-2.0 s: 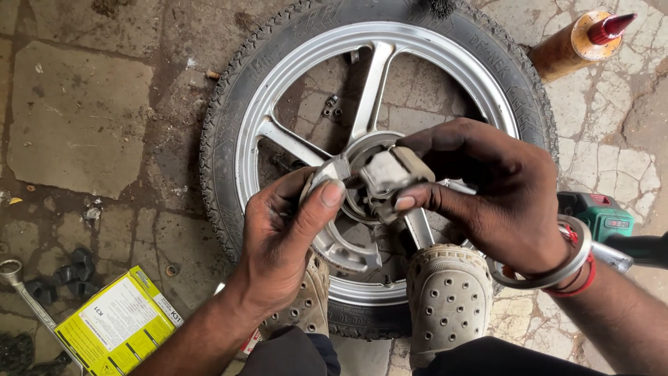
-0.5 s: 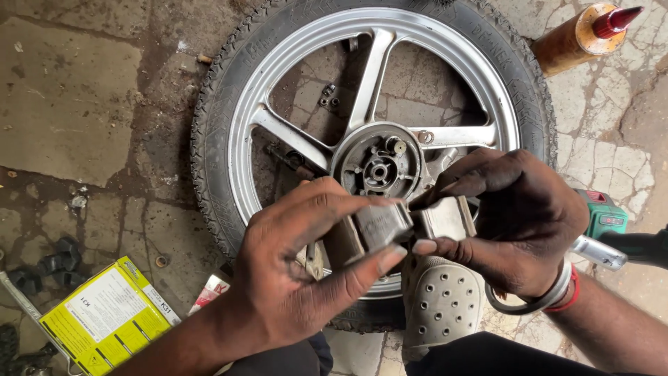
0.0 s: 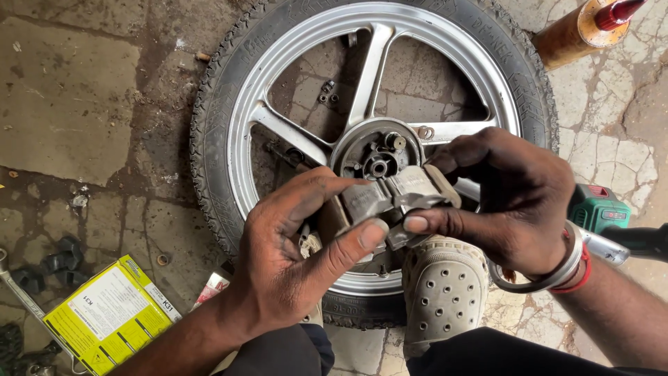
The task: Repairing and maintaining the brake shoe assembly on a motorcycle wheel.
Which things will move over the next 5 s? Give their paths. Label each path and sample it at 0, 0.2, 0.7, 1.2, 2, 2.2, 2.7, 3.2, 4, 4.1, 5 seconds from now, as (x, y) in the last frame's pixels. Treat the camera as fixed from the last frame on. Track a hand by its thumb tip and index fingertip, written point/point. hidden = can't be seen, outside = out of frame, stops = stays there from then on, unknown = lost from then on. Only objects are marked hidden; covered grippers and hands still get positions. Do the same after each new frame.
pair of curved metal brake shoes with springs: (386, 205) (377, 205) (337, 179) (379, 181) (380, 159) (373, 154) (373, 154) (379, 164) (360, 232) (361, 235) (354, 231)
left hand: (374, 237)/(371, 199) (388, 223)/(376, 193) (297, 157)/(318, 172) (347, 201)/(344, 193) (365, 187)/(348, 223) (304, 173)/(310, 185) (377, 213)/(370, 167) (369, 154)/(345, 127) (340, 200)/(364, 200) (337, 202)/(362, 194) (346, 231)/(366, 200)
right hand: (425, 220)/(441, 169) (409, 218)/(420, 178) (375, 215)/(364, 204) (414, 158)/(416, 162) (429, 120)/(437, 112) (456, 141)/(466, 135) (432, 214)/(423, 205) (400, 174)/(421, 171) (394, 213)/(375, 210) (394, 220)/(372, 212) (381, 209)/(380, 184)

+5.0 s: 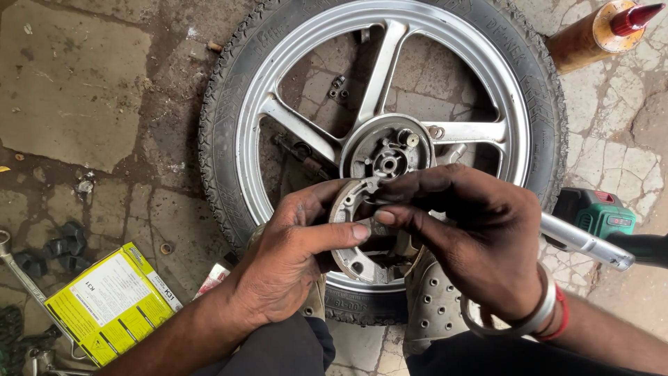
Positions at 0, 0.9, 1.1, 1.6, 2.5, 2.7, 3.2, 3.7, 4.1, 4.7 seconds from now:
pair of curved metal brake shoes with springs: (371, 232) (371, 219) (372, 217) (362, 223) (361, 230) (359, 228) (358, 226) (356, 225) (360, 228) (366, 221)
left hand: (361, 232)/(380, 201) (351, 226)/(371, 183) (349, 225)/(372, 182) (354, 202)/(357, 200) (345, 204)/(351, 201) (342, 202)/(348, 200) (338, 201)/(343, 202) (335, 200)/(341, 197) (342, 205)/(352, 192) (353, 201)/(354, 183)
right hand: (398, 211)/(398, 187) (443, 182)/(452, 167) (410, 206)/(394, 196) (401, 217)/(392, 195) (394, 226)/(386, 212) (395, 225)/(385, 206) (391, 227)/(380, 202) (388, 226)/(378, 204) (389, 224)/(381, 205) (397, 215)/(399, 197)

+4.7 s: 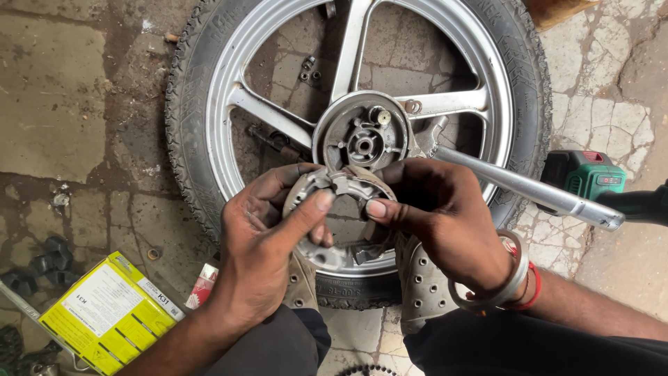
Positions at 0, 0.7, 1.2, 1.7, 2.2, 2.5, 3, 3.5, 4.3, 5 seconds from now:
pair of curved metal brake shoes with springs: (340, 217) (349, 208) (372, 260) (360, 262) (410, 231) (396, 214) (381, 175) (364, 163) (366, 157) (367, 155)
left hand: (323, 198)/(326, 178) (344, 205)/(340, 178) (381, 284)/(373, 248) (378, 280)/(370, 252) (397, 284)/(365, 205) (376, 230)/(397, 228) (342, 147)/(369, 171) (362, 131)/(362, 178) (377, 150)/(352, 182) (364, 152)/(363, 118)
right hand: (373, 208)/(377, 188) (379, 214)/(383, 196) (411, 267)/(394, 227) (405, 159)/(426, 97) (434, 198)/(402, 193) (420, 238)/(392, 238) (424, 141)/(397, 180) (390, 134)/(374, 163) (390, 143)/(370, 166) (393, 125)/(369, 157)

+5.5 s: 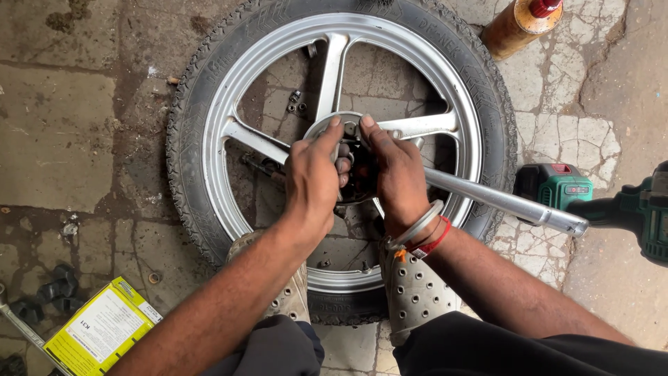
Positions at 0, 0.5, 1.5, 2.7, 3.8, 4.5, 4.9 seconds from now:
pair of curved metal brake shoes with springs: (352, 162) (348, 165) (333, 244) (294, 282) (304, 320) (330, 336) (326, 327)
round metal brake backing plate: (348, 157) (347, 159) (326, 229) (281, 287) (260, 366) (302, 375) (296, 369)
left hand: (336, 121)/(347, 155) (352, 130)/(355, 137) (303, 290)/(313, 261) (272, 293)/(254, 258) (287, 342)/(279, 265) (294, 371)/(311, 326) (291, 373)/(312, 322)
right hand: (371, 120)/(351, 150) (370, 122)/(353, 151) (375, 257)/(370, 254) (310, 288)/(327, 261) (329, 366)/(327, 319) outside/(349, 342) (352, 351)/(353, 333)

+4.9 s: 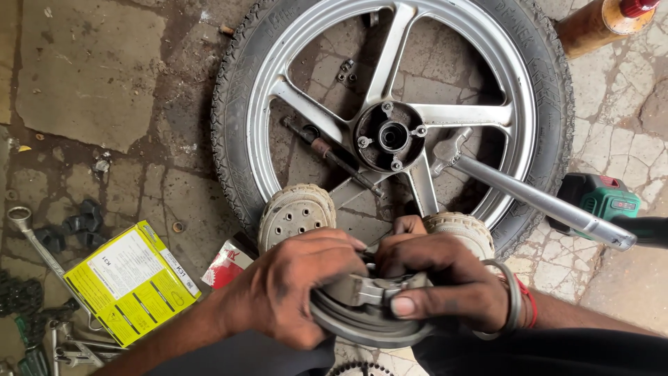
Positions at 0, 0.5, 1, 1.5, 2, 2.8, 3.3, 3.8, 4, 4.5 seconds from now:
pair of curved metal brake shoes with springs: (374, 287) (355, 271) (341, 249) (384, 285) (350, 182) (303, 157) (393, 72) (238, 62) (257, 71) (268, 92)
round metal brake backing plate: (371, 308) (357, 292) (346, 274) (384, 290) (383, 180) (334, 167) (432, 83) (268, 71) (283, 78) (292, 101)
amber oil bottle with red nozzle: (603, 24) (603, 24) (603, 24) (603, 24) (603, 24) (603, 24) (603, 24) (603, 24) (603, 24) outside
left hand: (331, 326)/(358, 281) (345, 317)/(345, 272) (346, 301)/(328, 250) (359, 330)/(371, 305) (369, 253)/(354, 168) (363, 233)/(357, 183) (479, 186)/(480, 137) (313, 142)/(300, 140) (319, 135)/(297, 132) (322, 149)/(303, 145)
right hand: (406, 310)/(398, 298) (419, 271)/(374, 238) (393, 293)/(382, 222) (391, 195)/(382, 238) (422, 157)/(406, 202) (352, 185)/(333, 174) (469, 121)/(454, 107) (633, 51)/outside (585, 37)/(654, 20) outside

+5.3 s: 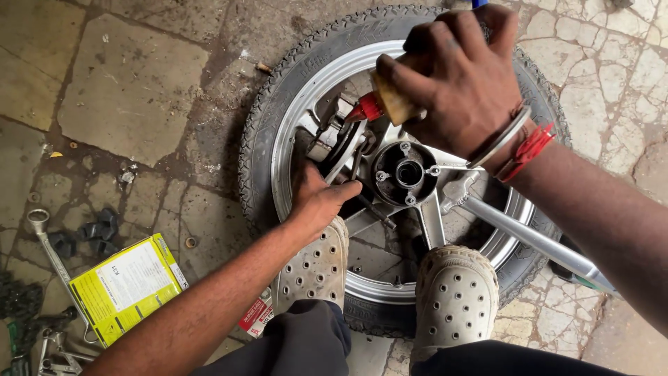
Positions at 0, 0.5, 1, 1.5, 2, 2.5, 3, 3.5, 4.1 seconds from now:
pair of curved metal brake shoes with springs: (330, 132) (337, 131) (336, 132) (334, 135) (334, 132) (341, 136) (346, 130) (353, 131) (360, 132)
round metal brake backing plate: (345, 149) (353, 150) (352, 151) (348, 151) (353, 143) (359, 146) (364, 144) (372, 144) (379, 145)
amber oil bottle with red nozzle: (407, 92) (391, 91) (391, 90) (409, 99) (667, 94) (632, 122) stops
left hand: (357, 185)/(332, 162) (362, 190)/(330, 162) (364, 190)/(324, 157) (361, 191)/(330, 159) (362, 192)/(328, 172) (369, 195)/(343, 155) (365, 199)/(348, 156) (376, 211)/(352, 154) (387, 218)/(373, 151)
right hand: (417, 126)/(383, 60) (406, 99)/(373, 75) (407, 101)/(375, 80) (409, 124)/(389, 82) (636, 93)/outside (599, 143)/(623, 143) (361, 182)/(386, 160) (367, 190)/(387, 158) (374, 194)/(384, 159)

